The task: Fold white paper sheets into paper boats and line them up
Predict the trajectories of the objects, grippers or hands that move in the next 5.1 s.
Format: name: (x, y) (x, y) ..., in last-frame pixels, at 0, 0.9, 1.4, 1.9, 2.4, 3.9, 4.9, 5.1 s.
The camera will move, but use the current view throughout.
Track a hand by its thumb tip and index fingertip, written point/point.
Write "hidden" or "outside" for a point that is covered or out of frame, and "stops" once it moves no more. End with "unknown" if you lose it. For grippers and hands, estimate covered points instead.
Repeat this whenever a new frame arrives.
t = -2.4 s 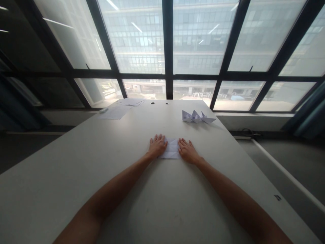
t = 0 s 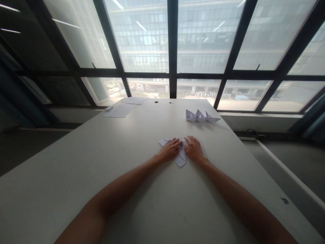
left hand: (179, 148)/(183, 142) (177, 146)/(172, 138) (176, 150)/(180, 148) (178, 151)/(182, 152) (178, 158)/(183, 152) (180, 160)/(182, 150) (181, 154)/(185, 147) (184, 158)/(186, 146)
right hand: (186, 145)/(185, 139) (183, 148)/(181, 141) (184, 148)/(181, 142) (186, 145)/(183, 145) (184, 148)/(181, 149) (185, 146)/(180, 140) (187, 148)/(186, 150) (184, 151)/(180, 143)

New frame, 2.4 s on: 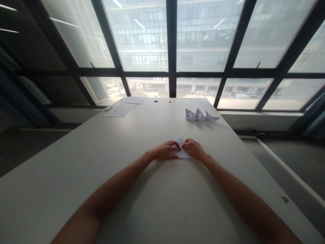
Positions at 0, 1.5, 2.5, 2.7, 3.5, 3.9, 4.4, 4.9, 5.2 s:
folded white paper sheet: (181, 150) (183, 150) (182, 149) (180, 147) (178, 148) (181, 147) (181, 146) (180, 146) (180, 143)
left hand: (178, 157)/(183, 151) (180, 159)/(182, 149) (180, 153)/(185, 146) (183, 157)/(185, 145) (175, 147)/(170, 135) (178, 153)/(182, 145) (178, 155)/(180, 144) (177, 154)/(178, 145) (172, 144)/(176, 143)
right hand: (183, 147)/(181, 148) (185, 145)/(180, 139) (187, 147)/(185, 149) (184, 150)/(180, 143) (183, 154)/(183, 144) (184, 153)/(183, 143) (184, 153)/(183, 144) (184, 152)/(182, 147) (190, 145)/(185, 145)

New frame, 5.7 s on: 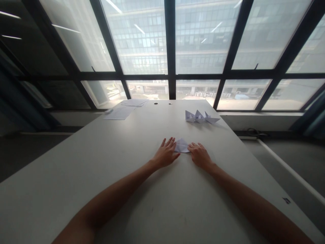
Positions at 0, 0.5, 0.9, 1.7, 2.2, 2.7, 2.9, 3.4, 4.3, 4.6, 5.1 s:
left hand: (179, 154)/(179, 143) (183, 158)/(183, 146) (183, 157)/(179, 145) (174, 151)/(172, 145) (173, 148)/(173, 144) (172, 147)/(171, 143) (172, 146)/(172, 145) (173, 145)/(173, 146) (173, 144)/(173, 143) (171, 142)/(170, 139) (174, 144)/(175, 145)
right hand: (192, 152)/(186, 149) (182, 155)/(178, 146) (183, 153)/(181, 148) (188, 151)/(187, 143) (189, 148)/(188, 140) (191, 148)/(188, 141) (191, 148)/(189, 141) (192, 147)/(190, 141) (192, 145)/(190, 145) stops

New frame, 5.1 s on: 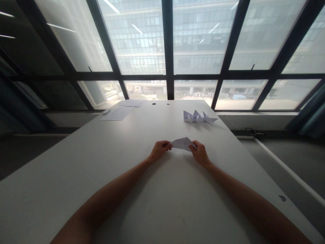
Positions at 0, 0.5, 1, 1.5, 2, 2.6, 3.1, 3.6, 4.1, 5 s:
folded white paper sheet: (182, 144) (181, 143) (180, 138) (180, 137) (180, 138) (179, 138) (179, 136) (180, 137) (180, 138) (182, 144)
right hand: (190, 146)/(190, 146) (189, 145)/(189, 144) (195, 139)/(196, 139) (194, 140)/(196, 140) (196, 139)/(197, 138) (195, 142)/(196, 140) (192, 143)/(191, 139) (196, 139)/(196, 138) (194, 140)/(194, 140) (197, 144)/(195, 143)

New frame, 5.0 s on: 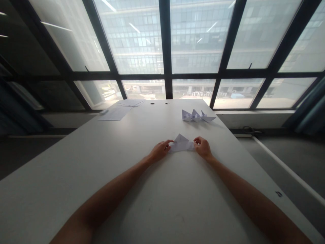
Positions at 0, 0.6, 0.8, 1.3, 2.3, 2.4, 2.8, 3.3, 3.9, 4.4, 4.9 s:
folded white paper sheet: (181, 144) (179, 150) (182, 151) (181, 150) (179, 147) (181, 147) (179, 146) (177, 143) (178, 145) (182, 150) (182, 150)
left hand: (170, 147)/(174, 141) (172, 145)/(176, 143) (178, 154)/(182, 146) (178, 155)/(180, 145) (177, 152)/(175, 145) (177, 151)/(177, 144) (172, 146)/(174, 140) (172, 140)/(172, 134) (177, 148)/(175, 136) (179, 156)/(183, 154) (178, 158)/(184, 154)
right hand: (195, 143)/(194, 142) (193, 146)/(191, 146) (191, 146)/(189, 147) (185, 152)/(186, 143) (186, 150)/(186, 146) (189, 149)/(186, 145) (186, 146)/(187, 136) (187, 144)/(182, 139) (189, 145)/(185, 141) (189, 149)/(184, 147) (185, 149)/(182, 148)

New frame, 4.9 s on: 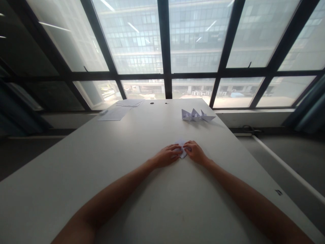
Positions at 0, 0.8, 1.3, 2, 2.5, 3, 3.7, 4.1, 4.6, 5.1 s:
folded white paper sheet: (182, 150) (182, 150) (182, 150) (181, 149) (181, 148) (182, 153) (182, 156) (182, 156) (183, 154) (181, 158)
left hand: (178, 158)/(184, 153) (179, 157)/(185, 153) (179, 157)/(184, 153) (180, 156)/(184, 153) (178, 152)/(182, 150) (177, 148)/(177, 151) (178, 150)/(183, 146) (181, 159)/(184, 146) (179, 155)/(182, 146) (178, 153)/(182, 143)

